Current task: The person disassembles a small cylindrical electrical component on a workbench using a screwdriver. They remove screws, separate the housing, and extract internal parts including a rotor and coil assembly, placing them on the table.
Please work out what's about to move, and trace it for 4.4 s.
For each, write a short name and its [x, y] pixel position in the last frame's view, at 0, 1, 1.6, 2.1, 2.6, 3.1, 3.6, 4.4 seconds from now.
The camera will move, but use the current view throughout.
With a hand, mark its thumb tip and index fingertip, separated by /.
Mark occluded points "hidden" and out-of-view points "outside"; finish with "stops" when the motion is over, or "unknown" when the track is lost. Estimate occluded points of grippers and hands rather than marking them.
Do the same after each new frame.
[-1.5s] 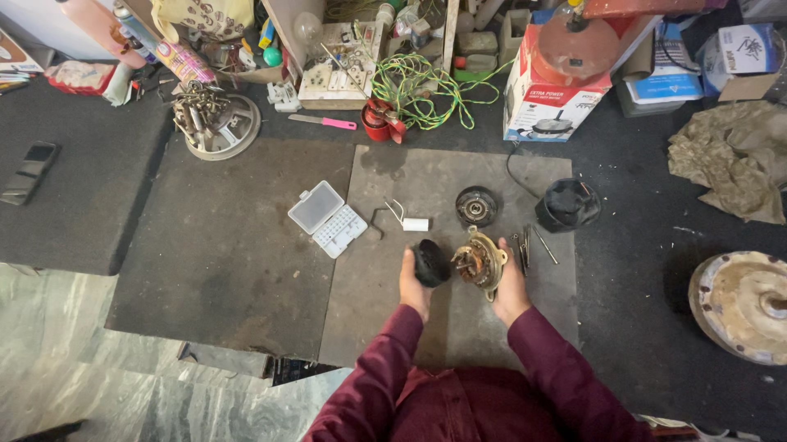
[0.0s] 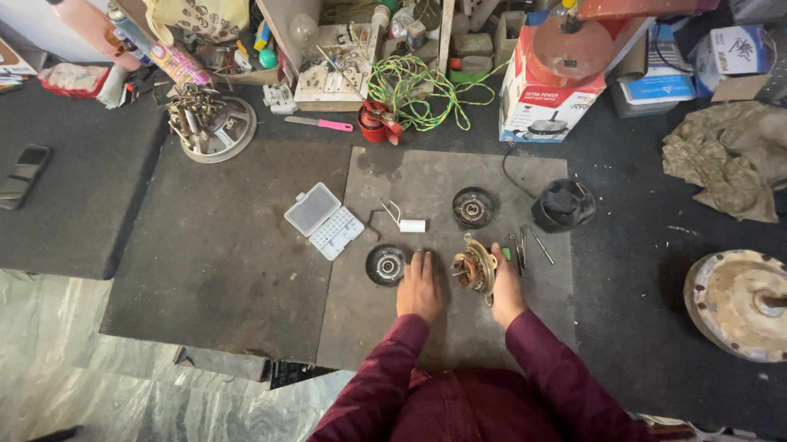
motor stator with copper coils and metal flange: [476, 269] [470, 270] [467, 268] [457, 270] [452, 265] [442, 258] [442, 257] [458, 258]
metal rotor with shaft: hidden hidden hidden hidden hidden [452, 259] [451, 258] [472, 259]
left hand: [437, 280]/[426, 252] [407, 253]/[399, 247] [424, 214]/[417, 198] [461, 267]/[449, 240] [455, 285]/[436, 239] [442, 260]/[429, 240] [442, 264]/[428, 240] [464, 283]/[456, 232]
right hand: [497, 247]/[478, 248] [493, 248]/[475, 250] [487, 247]/[474, 253] [476, 248]/[465, 250] [476, 251]/[467, 261] [458, 258]/[461, 255] [463, 260]/[463, 255] [471, 263]/[472, 254]

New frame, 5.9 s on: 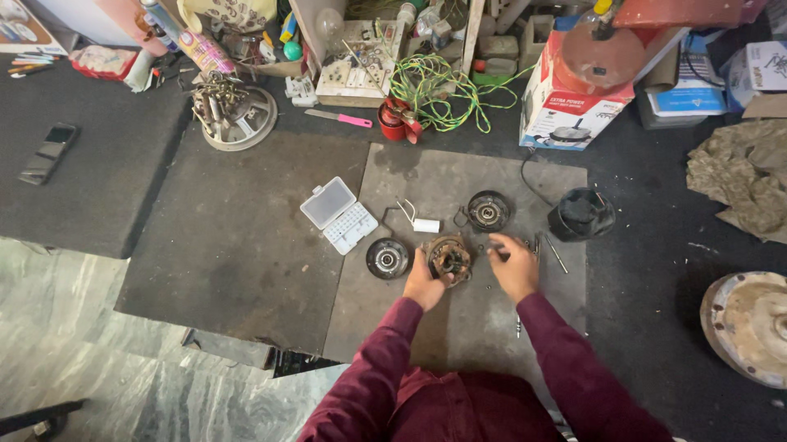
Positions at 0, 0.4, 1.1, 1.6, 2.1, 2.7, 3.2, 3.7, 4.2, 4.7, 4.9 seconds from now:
motor stator with copper coils and metal flange: [449, 260] [446, 259] [468, 257] [481, 253] [480, 255] [471, 256] [474, 254] [476, 252] [480, 253] [467, 263] [464, 264]
metal rotor with shaft: [451, 262] [455, 262] [481, 257] [493, 258] hidden hidden [464, 257] [469, 255] [473, 258] [463, 269] [460, 270]
left hand: [451, 276]/[432, 247] [454, 277]/[434, 245] [468, 291]/[452, 236] [457, 270]/[469, 242] [460, 272]/[466, 256] [447, 261]/[451, 254] [453, 264]/[458, 256] [462, 267]/[465, 255] [458, 260]/[442, 230] [458, 274]/[447, 246] [455, 276]/[444, 249]
right hand: [488, 252]/[490, 234] [463, 266]/[464, 254] [490, 259]/[488, 252] [506, 261]/[502, 256] [504, 251]/[494, 251] [467, 279]/[481, 250] [474, 274]/[485, 245] [471, 268]/[494, 235] [479, 268]/[493, 239] [468, 275]/[476, 245] [466, 276]/[475, 245]

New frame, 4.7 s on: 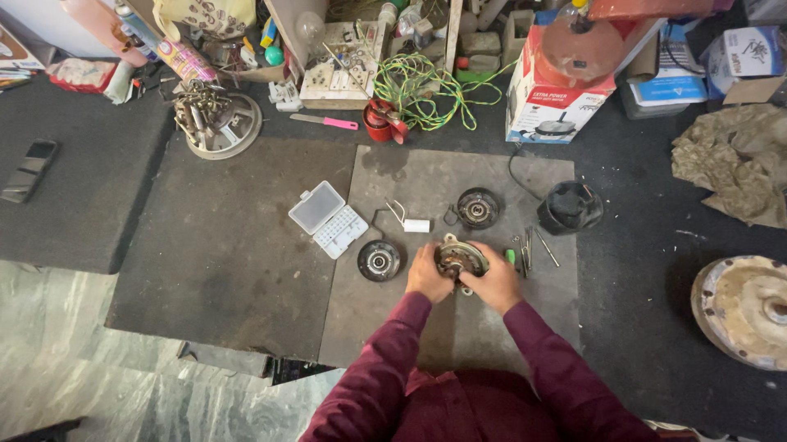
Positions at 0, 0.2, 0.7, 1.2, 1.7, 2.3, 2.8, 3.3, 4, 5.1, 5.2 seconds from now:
motor stator with copper coils and metal flange: [460, 262] [458, 262] [457, 264] [457, 271] [444, 279] [439, 280] [444, 279] [444, 278] [449, 278] [464, 289] [464, 289]
metal rotor with shaft: [456, 268] [454, 268] [458, 270] [463, 272] [467, 274] [472, 276] [482, 271] [485, 254] [497, 246] [458, 249] [457, 248]
left hand: [451, 272]/[440, 245] [449, 275]/[437, 248] [448, 275]/[437, 246] [470, 276]/[440, 244] [450, 287]/[439, 250] [441, 282]/[431, 251] [446, 282]/[435, 251] [446, 282]/[433, 251] [455, 280]/[441, 253] [470, 262]/[451, 234] [468, 262]/[451, 235]
right hand: [462, 274]/[469, 243] [459, 275]/[468, 243] [457, 278]/[464, 246] [474, 259]/[467, 254] [471, 265]/[469, 252] [488, 265]/[489, 257] [491, 260]/[495, 248] [483, 249]/[487, 237] [495, 240]/[494, 226] [470, 244]/[469, 228] [470, 244]/[469, 227]

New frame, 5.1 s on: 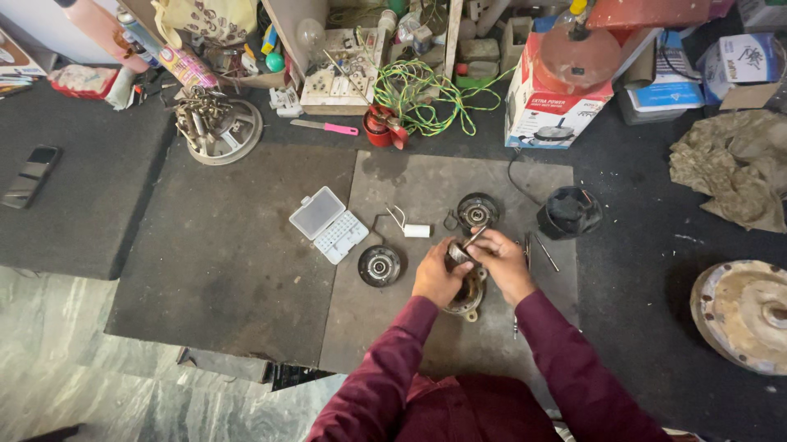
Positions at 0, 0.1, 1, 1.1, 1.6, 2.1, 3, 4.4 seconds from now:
motor stator with copper coils and metal flange: [465, 292] [465, 292] [454, 288] [453, 287] [455, 278] [455, 281] [456, 281] [468, 284]
metal rotor with shaft: [459, 252] [458, 251] [428, 230] [427, 220] [432, 206] stops
left hand: [470, 265]/[451, 237] [468, 265]/[451, 237] [443, 232]/[427, 227] [442, 221]/[424, 219] [445, 210]/[419, 203] [439, 269]/[428, 255] [437, 273]/[431, 258] [462, 298]/[458, 263]
right hand: [471, 247]/[470, 230] [470, 247]/[469, 230] [465, 256]/[469, 246] [455, 263]/[458, 253] [440, 295]/[457, 256] [444, 292]/[457, 257] [466, 271]/[475, 263] [484, 265]/[477, 259]

